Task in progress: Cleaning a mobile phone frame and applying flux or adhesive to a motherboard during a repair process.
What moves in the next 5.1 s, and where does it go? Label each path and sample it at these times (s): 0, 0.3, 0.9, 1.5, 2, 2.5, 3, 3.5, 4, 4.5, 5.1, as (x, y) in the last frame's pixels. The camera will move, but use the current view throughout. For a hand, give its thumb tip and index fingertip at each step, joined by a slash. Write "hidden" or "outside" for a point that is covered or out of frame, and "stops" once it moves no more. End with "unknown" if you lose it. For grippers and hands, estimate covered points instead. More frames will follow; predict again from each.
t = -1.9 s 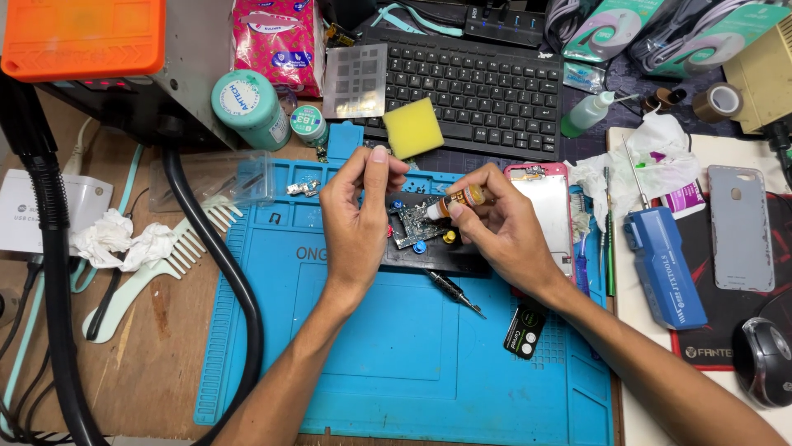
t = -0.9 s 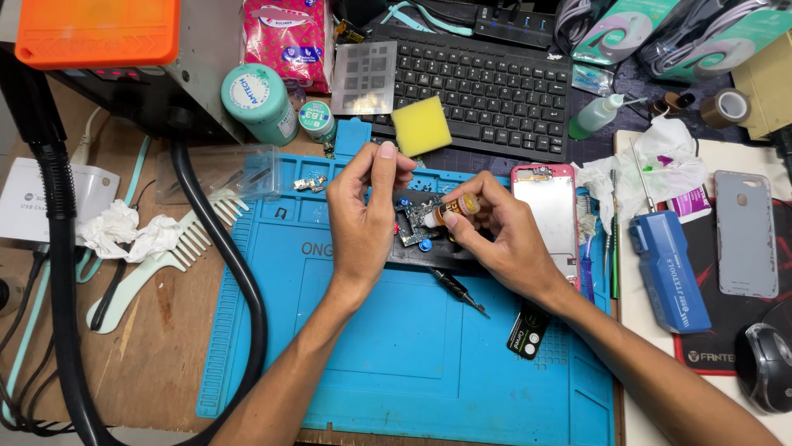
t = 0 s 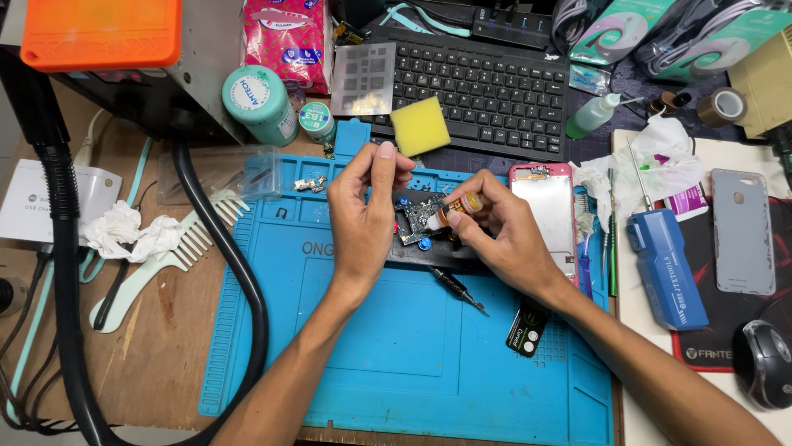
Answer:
small amber dropper bottle with white tip: (459, 209) (461, 202) (609, 148) (587, 147) stops
black tweezers: (605, 255) (605, 255) (605, 255) (605, 255) (605, 255) (617, 228) (632, 196) (649, 157) (341, 242) (333, 232) (338, 240)
left hand: (387, 145)/(415, 168) (399, 152)/(421, 175) (502, 239)/(489, 241) (506, 252)/(493, 252) (517, 257)/(497, 257) (524, 274)/(508, 270) (510, 255)/(496, 254) (370, 200)/(409, 226) (180, 130)/(228, 133) (166, 114)/(213, 131) (181, 116)/(193, 129)
right hand: (452, 213)/(448, 197) (459, 214)/(469, 189) (595, 159)/(627, 140) (578, 164)/(597, 138) (699, 158)/(657, 155) (599, 225)/(605, 198) (591, 220)/(608, 199) (627, 191)/(637, 188) (347, 252)/(361, 257) (339, 256)/(357, 256) (346, 266)/(361, 262)

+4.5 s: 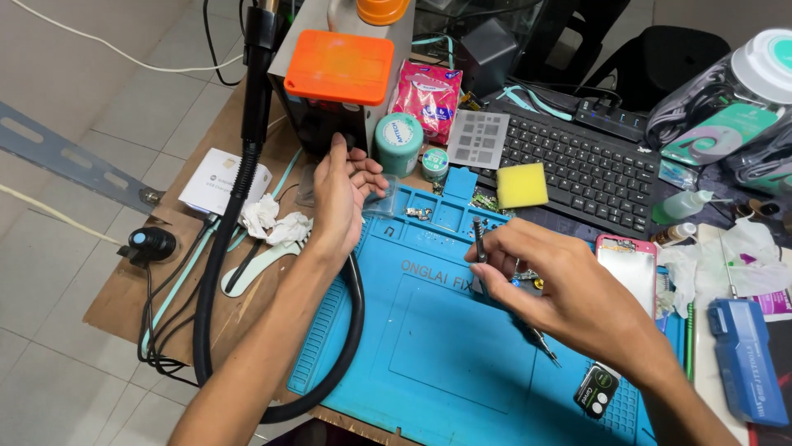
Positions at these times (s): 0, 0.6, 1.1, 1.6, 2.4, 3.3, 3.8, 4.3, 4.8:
right hand: (474, 272)/(485, 276) (480, 280)/(490, 281) (482, 281)/(490, 281) stops

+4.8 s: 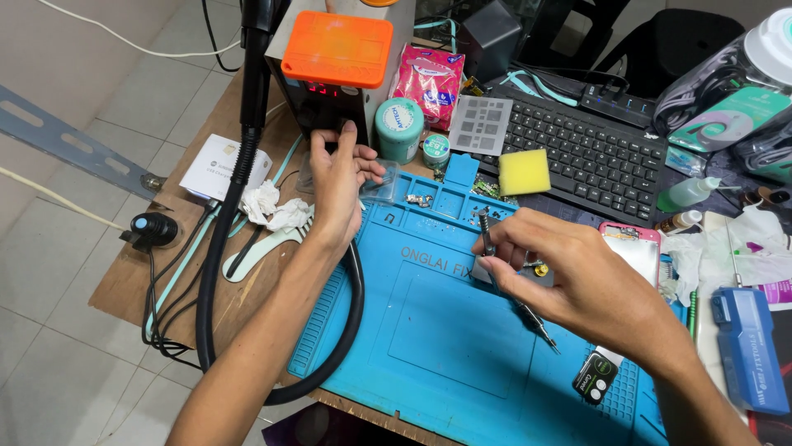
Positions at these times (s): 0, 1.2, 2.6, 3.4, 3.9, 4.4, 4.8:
left hand: (349, 124)/(349, 136) (347, 123)/(348, 135) (346, 123)/(347, 135) (347, 123)/(347, 136) (346, 122)/(346, 135) (349, 123)/(350, 134) (346, 146)/(336, 136)

